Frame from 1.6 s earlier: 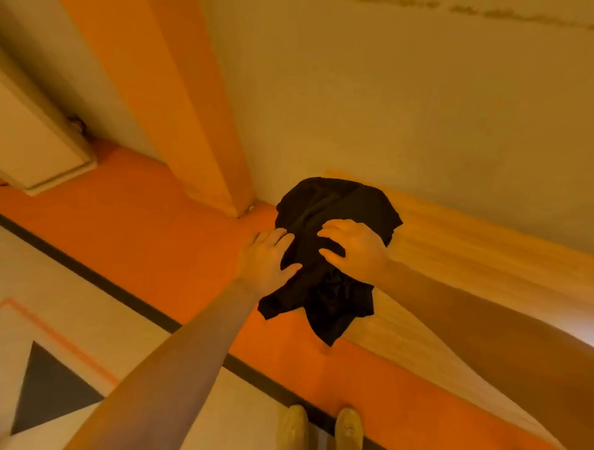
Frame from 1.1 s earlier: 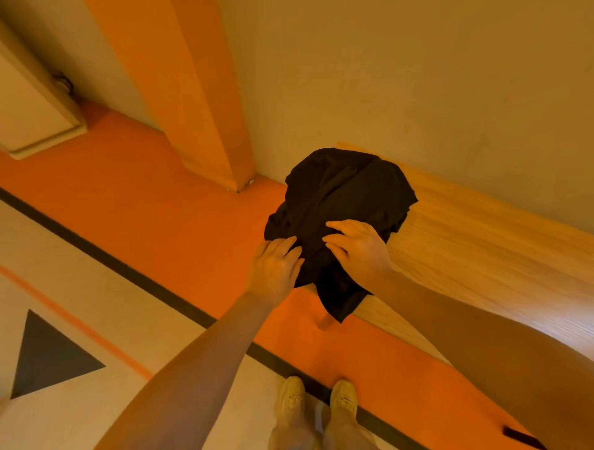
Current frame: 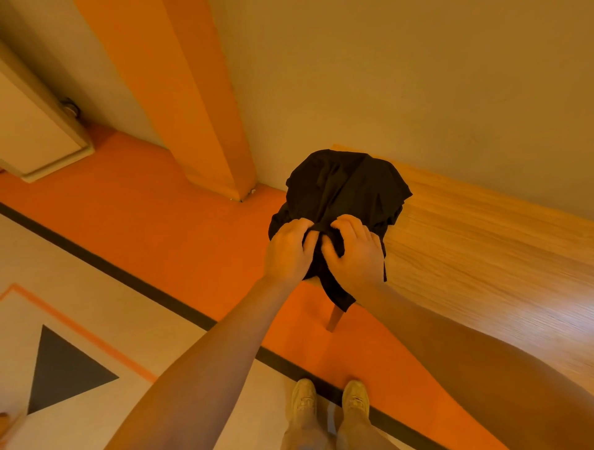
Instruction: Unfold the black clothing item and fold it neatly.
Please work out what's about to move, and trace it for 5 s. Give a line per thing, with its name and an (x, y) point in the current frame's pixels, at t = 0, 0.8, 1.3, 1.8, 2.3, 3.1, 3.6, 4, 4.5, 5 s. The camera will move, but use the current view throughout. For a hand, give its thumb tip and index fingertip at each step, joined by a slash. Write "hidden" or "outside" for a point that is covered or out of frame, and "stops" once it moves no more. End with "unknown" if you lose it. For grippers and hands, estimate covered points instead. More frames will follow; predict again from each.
black sleeveless shirt: (338, 199) (342, 209) (341, 203) (345, 205) (345, 207) (347, 203) (351, 194) (343, 202) (350, 203) (346, 213)
left hand: (313, 227)/(313, 226) (278, 227)/(281, 221) (277, 213)/(285, 210) (284, 218)/(290, 216) (310, 227)/(306, 234) (258, 211)/(256, 199) (341, 210)/(345, 198) (284, 227)/(288, 212) (317, 235)/(310, 233) (268, 215)/(279, 206)
right hand: (325, 236)/(332, 227) (359, 243)/(357, 226) (385, 217)/(381, 221) (384, 238)/(382, 221) (410, 198)/(405, 199) (461, 175)/(457, 167) (358, 219)/(352, 208) (410, 189)/(402, 178) (412, 203)/(402, 196) (414, 214)/(409, 207)

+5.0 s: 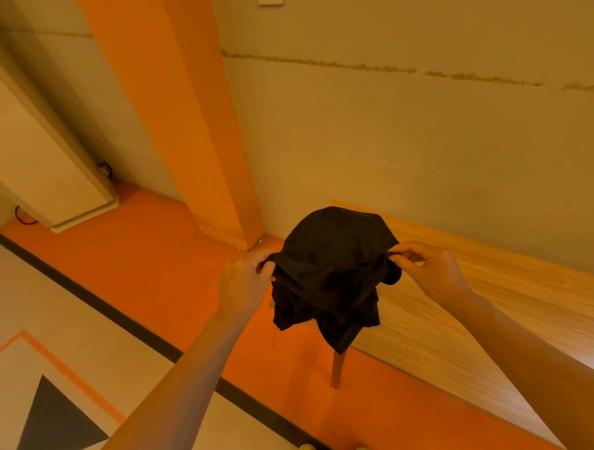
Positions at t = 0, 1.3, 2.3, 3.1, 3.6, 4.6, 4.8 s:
black sleeveless shirt: (334, 258) (330, 272) (430, 233) outside outside (586, 282) (575, 302)
left hand: (268, 259)/(278, 251) (283, 251)/(284, 248) (441, 166)/(440, 166) outside outside (436, 251)/(447, 250) (425, 278)/(438, 275)
right hand: (393, 259)/(388, 253) (403, 261)/(399, 256) (494, 188)/(490, 184) outside outside outside outside

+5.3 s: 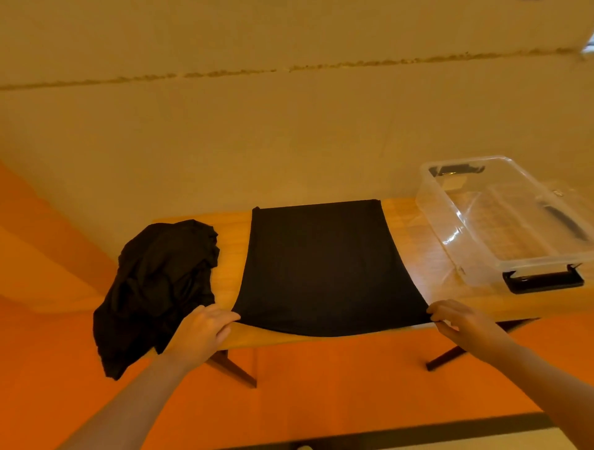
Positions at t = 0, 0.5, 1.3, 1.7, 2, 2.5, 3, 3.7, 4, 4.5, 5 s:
black sleeveless shirt: (325, 269) (334, 282) (334, 257) (324, 233) (322, 238) (320, 234) (327, 258) (336, 281) (333, 279) stops
left hand: (228, 334)/(239, 322) (238, 372)/(246, 357) (237, 271)/(242, 263) (243, 202)/(246, 200) (251, 202)/(253, 203) (288, 231)/(281, 218) (286, 268)/(269, 252) (294, 285)/(279, 266) (292, 268)/(278, 251) (309, 231)/(292, 210) (304, 220)/(293, 207)
right hand: (440, 334)/(432, 325) (451, 356)/(442, 345) (429, 242)/(427, 239) (395, 187)/(394, 186) (383, 194)/(384, 195) (347, 226)/(349, 212) (359, 261)/(363, 242) (379, 277)/(381, 258) (371, 262)/(375, 245) (346, 223)/(356, 208) (344, 215)/(348, 203)

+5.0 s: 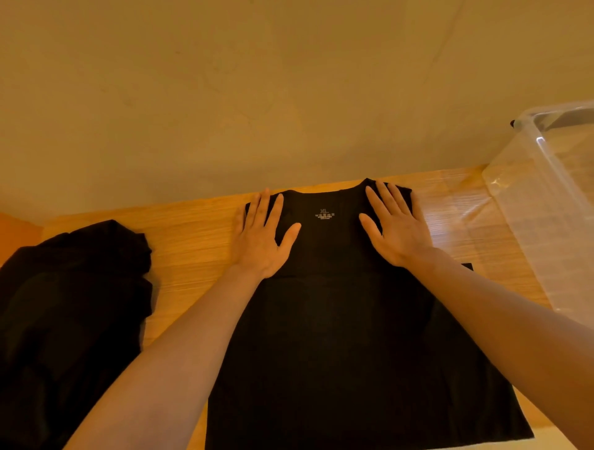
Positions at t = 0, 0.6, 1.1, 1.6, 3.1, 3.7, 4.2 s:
black sleeveless shirt: (342, 320) (348, 328) (347, 327) (351, 336) (343, 272) (343, 272) (347, 277)
left hand: (296, 223)/(277, 193) (220, 296)/(220, 279) (221, 284)/(220, 277) (213, 288)/(211, 285) (291, 228)/(269, 194) (282, 213)/(259, 184) (316, 316)/(298, 276)
right hand: (365, 214)/(371, 185) (474, 276)/(473, 269) (455, 272)/(459, 271) (493, 275)/(486, 270) (399, 213)/(407, 184) (381, 204)/(389, 173) (393, 299)/(396, 262)

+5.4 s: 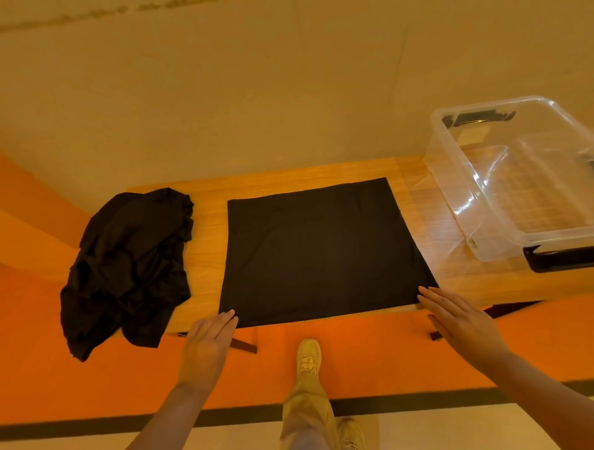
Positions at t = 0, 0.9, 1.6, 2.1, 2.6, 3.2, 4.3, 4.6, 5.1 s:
black sleeveless shirt: (320, 252) (324, 268) (317, 241) (306, 208) (296, 200) (285, 197) (290, 202) (297, 210) (301, 192)
left hand: (222, 352)/(232, 324) (217, 337)/(219, 332) (203, 251)/(207, 243) (210, 182)/(211, 179) (242, 173)/(243, 174) (283, 198)/(287, 193) (281, 187)/(284, 185) (300, 197)/(295, 187) (283, 160)/(289, 165)
right hand: (430, 309)/(421, 297) (449, 320)/(437, 312) (431, 226)/(427, 220) (400, 166)/(402, 165) (349, 159)/(352, 164) (291, 200)/(287, 199) (296, 207)/(295, 207) (296, 213)/(296, 212) (333, 184)/(331, 180)

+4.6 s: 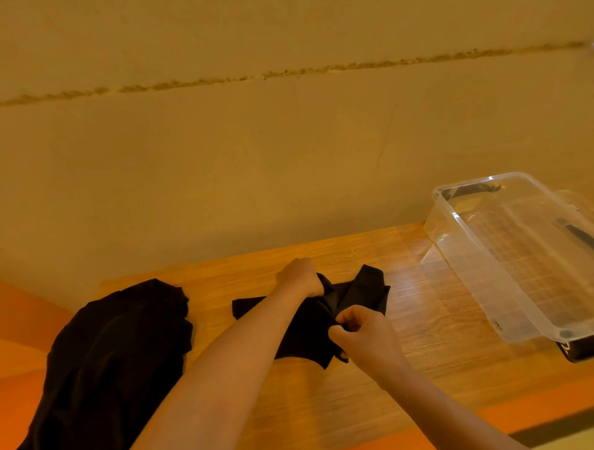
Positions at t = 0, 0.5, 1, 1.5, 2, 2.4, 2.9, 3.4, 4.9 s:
black sleeveless shirt: (323, 314) (329, 296) (343, 189) (330, 233) (328, 226) (313, 197) (328, 240) (333, 337) (336, 359)
left hand: (318, 289)/(309, 274) (296, 250)/(302, 254) (289, 126)/(299, 133) (248, 170)/(251, 183) (271, 174)/(264, 172) (259, 128)/(246, 132) (269, 257)/(271, 245) (302, 429)/(300, 420) (310, 322)/(294, 297)
right hand: (333, 329)/(334, 330) (375, 298)/(374, 296) (445, 166)/(439, 160) (406, 157)/(402, 153) (408, 144)/(401, 143) (383, 110)/(376, 110) (392, 235)/(384, 227) (408, 397)/(400, 389) (327, 316)/(333, 286)

